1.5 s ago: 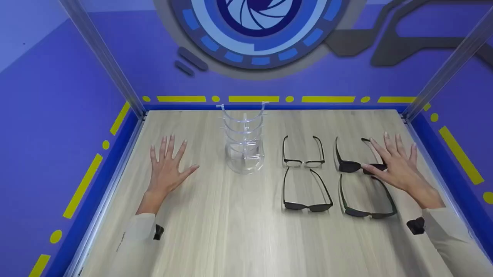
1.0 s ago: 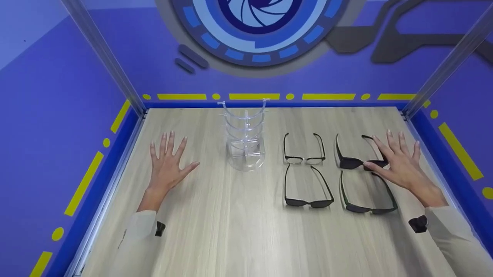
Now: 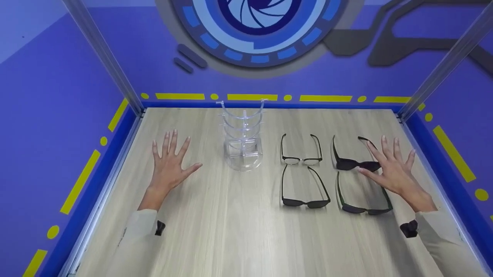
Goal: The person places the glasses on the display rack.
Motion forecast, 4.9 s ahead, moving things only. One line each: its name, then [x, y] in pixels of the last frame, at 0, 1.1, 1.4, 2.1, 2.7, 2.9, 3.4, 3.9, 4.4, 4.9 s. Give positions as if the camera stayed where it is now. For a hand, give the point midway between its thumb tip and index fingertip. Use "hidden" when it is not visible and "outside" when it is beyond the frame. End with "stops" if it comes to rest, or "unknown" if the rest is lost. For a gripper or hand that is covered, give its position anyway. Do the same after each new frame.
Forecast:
thin-framed black sunglasses: [305, 202] [305, 202] [305, 202] [305, 202] [305, 202] [305, 202] [305, 202] [305, 202] [301, 205] [297, 208]
left hand: [198, 154] [200, 149] [203, 148] [217, 153] [237, 165] [247, 171] [268, 185] [282, 189] [284, 191] [279, 194]
right hand: [366, 158] [366, 156] [368, 156] [357, 171] [344, 179] [339, 183] [332, 188] [328, 192] [326, 199] [323, 201]

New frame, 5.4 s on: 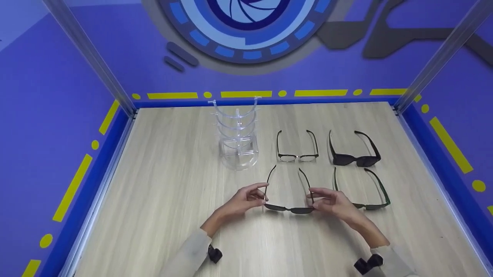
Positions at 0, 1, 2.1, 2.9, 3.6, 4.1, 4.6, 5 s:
thin-framed black sunglasses: [288, 209] [271, 207] [254, 198] [247, 182] [245, 170] [243, 164] [241, 157] [239, 153]
left hand: [269, 196] [252, 196] [235, 190] [228, 177] [227, 164] [224, 158] [222, 152] [222, 149]
right hand: [314, 200] [297, 197] [279, 185] [271, 171] [270, 160] [266, 154] [264, 147] [263, 144]

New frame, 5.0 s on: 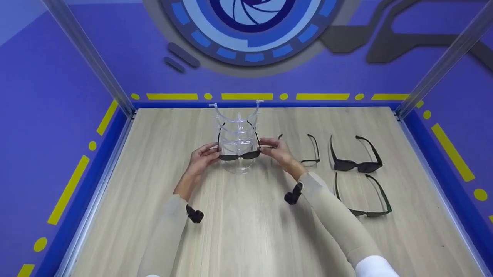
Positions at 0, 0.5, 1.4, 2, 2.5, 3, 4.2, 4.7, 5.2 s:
left hand: [222, 152] [221, 151] [216, 152] [210, 169] [218, 175] [230, 179] [277, 186] [299, 185] [324, 191]
right hand: [263, 148] [261, 149] [267, 149] [282, 158] [296, 164] [314, 168] [369, 181] [401, 192] [405, 200]

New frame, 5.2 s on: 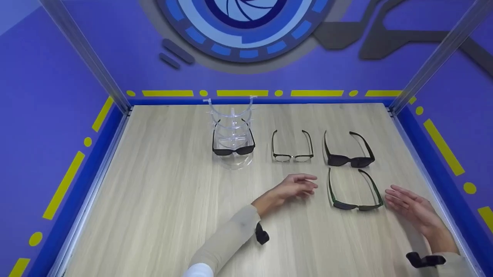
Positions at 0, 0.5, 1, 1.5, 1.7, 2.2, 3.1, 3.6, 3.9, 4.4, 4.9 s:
green-framed sunglasses: [357, 207] [357, 207] [358, 207] [354, 208] [353, 209] [345, 210] [319, 211] [301, 210] [291, 210] [276, 207] [267, 200]
left hand: [317, 186] [330, 187] [333, 188] [332, 187] [331, 188] [323, 186] [297, 190] [279, 190] [268, 190] [254, 188] [244, 183]
right hand: [396, 194] [385, 196] [382, 196] [381, 200] [380, 201] [372, 201] [345, 200] [327, 197] [316, 195] [302, 192] [294, 185]

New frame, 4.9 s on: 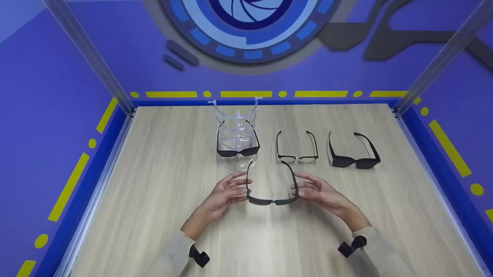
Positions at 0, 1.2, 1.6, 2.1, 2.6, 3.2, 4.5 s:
green-framed sunglasses: [273, 202] [259, 190] [253, 183] [247, 169] [246, 157] [240, 148] [239, 143]
left hand: [249, 184] [234, 174] [228, 170] [223, 159] [222, 148] [219, 139] [218, 136]
right hand: [300, 186] [286, 176] [280, 170] [274, 156] [272, 145] [267, 137] [264, 137]

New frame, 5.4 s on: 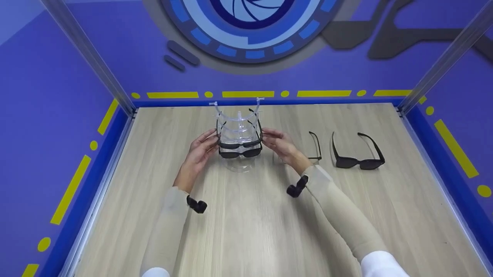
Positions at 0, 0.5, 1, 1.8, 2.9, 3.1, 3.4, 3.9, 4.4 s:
clear-lens eyeglasses: [300, 158] [300, 158] [300, 158] [300, 158] [300, 158] [300, 158] [300, 158] [300, 159] [296, 169]
left hand: [219, 137] [213, 144] [212, 159] [232, 172] [273, 166] [274, 163] [276, 159] [280, 157] [280, 165]
right hand: [266, 138] [275, 140] [286, 154] [303, 169] [328, 171] [329, 169] [327, 165] [325, 163] [324, 170]

